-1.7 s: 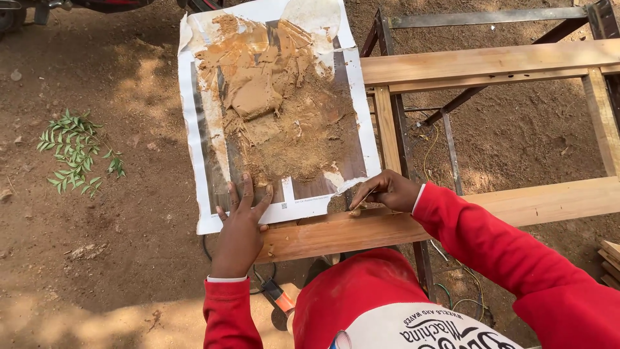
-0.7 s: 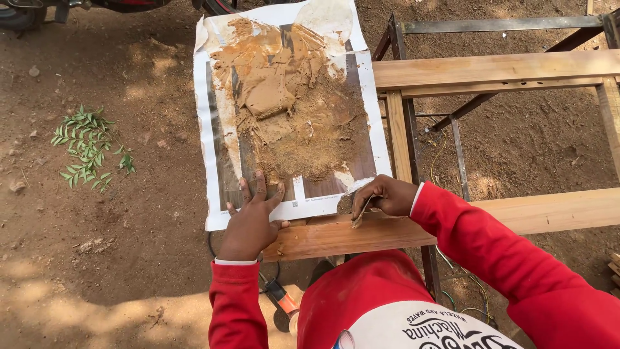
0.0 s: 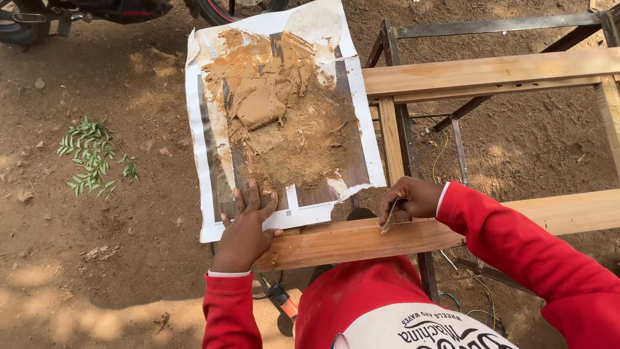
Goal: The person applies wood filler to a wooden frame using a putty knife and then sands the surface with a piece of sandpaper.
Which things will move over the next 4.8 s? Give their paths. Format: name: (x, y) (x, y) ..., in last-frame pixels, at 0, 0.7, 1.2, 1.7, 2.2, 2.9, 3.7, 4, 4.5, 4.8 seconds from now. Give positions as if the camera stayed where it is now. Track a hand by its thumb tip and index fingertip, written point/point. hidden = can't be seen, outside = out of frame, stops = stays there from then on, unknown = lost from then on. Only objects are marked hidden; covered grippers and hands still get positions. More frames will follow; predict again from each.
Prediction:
small metal putty knife: (389, 215) (383, 208) (373, 210) (375, 225) (364, 199) (361, 206) (324, 206) (316, 208) (321, 210) (346, 211)
left hand: (282, 234)/(275, 203) (280, 231)/(277, 202) (278, 228)/(277, 200) (278, 228)/(276, 202) (279, 229)/(277, 204) (278, 226)/(277, 198) (272, 218)/(274, 203) stops
right hand: (402, 210)/(382, 221) (390, 215)/(379, 212) (383, 217)/(382, 192) (390, 243)/(376, 219) (383, 201)/(383, 178) (369, 202)/(354, 198) (330, 206)/(329, 202) (323, 210)/(320, 203) (328, 213)/(325, 206) (356, 217)/(353, 209)

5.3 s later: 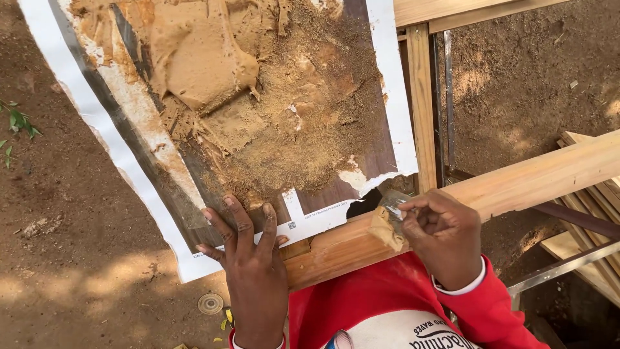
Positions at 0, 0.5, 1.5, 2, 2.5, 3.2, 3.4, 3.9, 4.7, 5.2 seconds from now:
small metal putty knife: (390, 215) (386, 220) (502, 201) (498, 228) (505, 226) (487, 93) (449, 57) (410, 44) (406, 50) (462, 49)
printed paper sheet with wood filler: (242, 97) (243, 94) (235, 94) (239, 105) (252, 104) (240, 79) (246, 68) (241, 68) (244, 68) (249, 67)
left hand: (265, 250)/(277, 219) (269, 247)/(274, 221) (271, 250)/(273, 213) (272, 249)/(274, 215) (277, 245)/(273, 214) (285, 243)/(255, 199) (282, 235)/(248, 190) (278, 227)/(241, 186) (279, 229)/(243, 184) (279, 225)/(241, 179)
right hand: (408, 214)/(405, 207) (395, 218)/(393, 219) (532, 212)/(531, 181) (505, 243)/(500, 220) (511, 238)/(501, 220) (485, 107)/(494, 90) (461, 65)/(462, 46) (419, 60)/(416, 41) (417, 58)/(406, 43) (481, 59)/(468, 49)

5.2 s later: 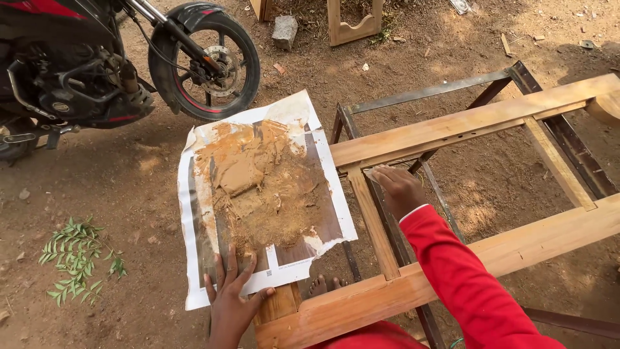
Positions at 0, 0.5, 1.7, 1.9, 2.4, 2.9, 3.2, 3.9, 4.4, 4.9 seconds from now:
small metal putty knife: (372, 174) hidden (357, 171) (341, 178) (344, 179) (348, 179) (346, 176) (341, 168) (341, 169) (345, 165)
printed paper sheet with wood filler: (263, 192) (263, 194) (255, 191) (259, 192) (255, 195) (254, 196) (250, 196) (254, 192) stops
left hand: (275, 291)/(254, 258) (277, 294)/(255, 259) (267, 283)/(250, 251) (270, 286)/(252, 254) (260, 282)/(246, 258) (261, 273)/(248, 260) stops
right hand: (385, 178)/(375, 174) (347, 183)/(349, 183) (365, 173)/(355, 171) (347, 189)/(347, 187) (342, 204)/(350, 201) (335, 207)/(346, 202) (339, 211)/(341, 207) (353, 170)/(346, 170) (351, 165)/(349, 168) (358, 158)/(351, 162)

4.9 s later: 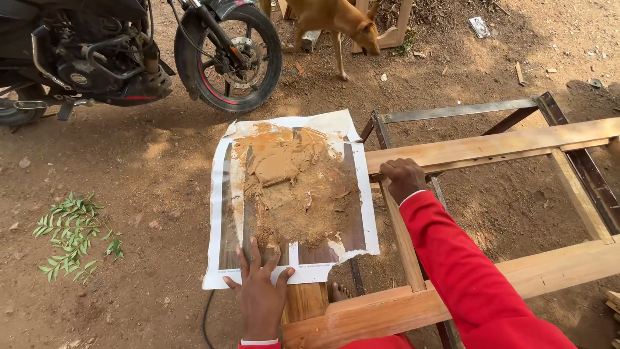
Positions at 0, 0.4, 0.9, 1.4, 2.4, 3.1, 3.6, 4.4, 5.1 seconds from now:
small metal putty knife: (379, 175) (396, 204) (395, 175) (405, 194) (419, 175) (397, 180) (387, 180) (419, 193) (390, 183)
right hand: (393, 170)/(386, 174) (402, 198)/(403, 203) (412, 172)/(401, 173) (410, 191)/(412, 193) (417, 184)/(426, 178) (400, 187)/(404, 181) (394, 189)/(394, 185) (424, 200)/(420, 187) (406, 185)/(394, 180)

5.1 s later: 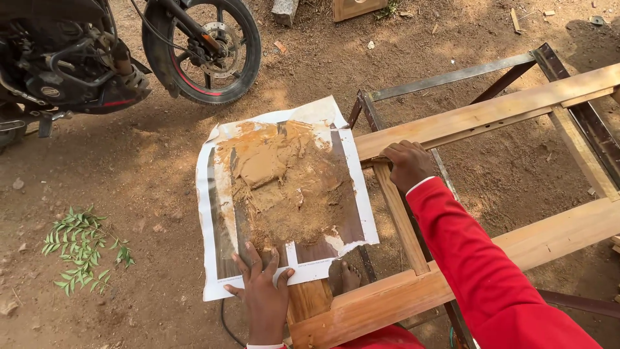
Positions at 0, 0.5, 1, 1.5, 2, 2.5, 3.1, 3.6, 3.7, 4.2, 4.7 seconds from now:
small metal putty knife: (381, 159) (371, 162) (373, 161) (388, 180) (381, 156) (396, 172) (376, 158) (385, 152) (384, 152) (393, 157) (398, 193)
right hand: (397, 159)/(385, 155) (389, 156)/(378, 157) (396, 157)/(384, 159) (403, 170)/(391, 177) (398, 150)/(386, 149) (409, 163)/(398, 167) (397, 155)/(384, 156) (398, 147)/(390, 148) (400, 147)/(390, 145) (398, 159)/(396, 157) (403, 191)/(395, 191)

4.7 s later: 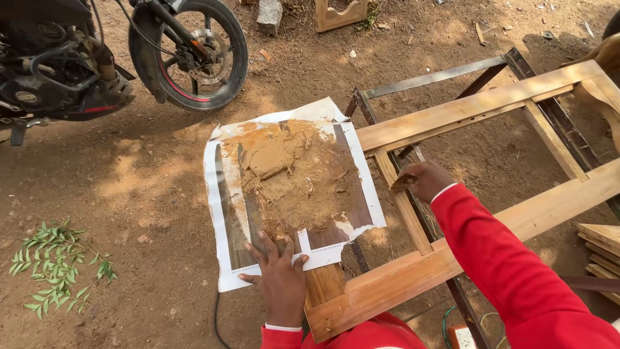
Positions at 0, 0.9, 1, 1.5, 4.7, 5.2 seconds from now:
small metal putty knife: (402, 182) (437, 250) (436, 257) (437, 289) hidden hidden
printed paper sheet with wood filler: (290, 184) (291, 191) (293, 188) (286, 194) hidden (433, 79)
left hand: (305, 257)/(290, 241) (301, 257)/(284, 245) (291, 259)/(283, 242) (271, 245)/(262, 233) unknown
right hand: (407, 180)/(400, 180) (439, 257)/(439, 242) (438, 263)/(438, 249) (437, 295)/(433, 278) unknown

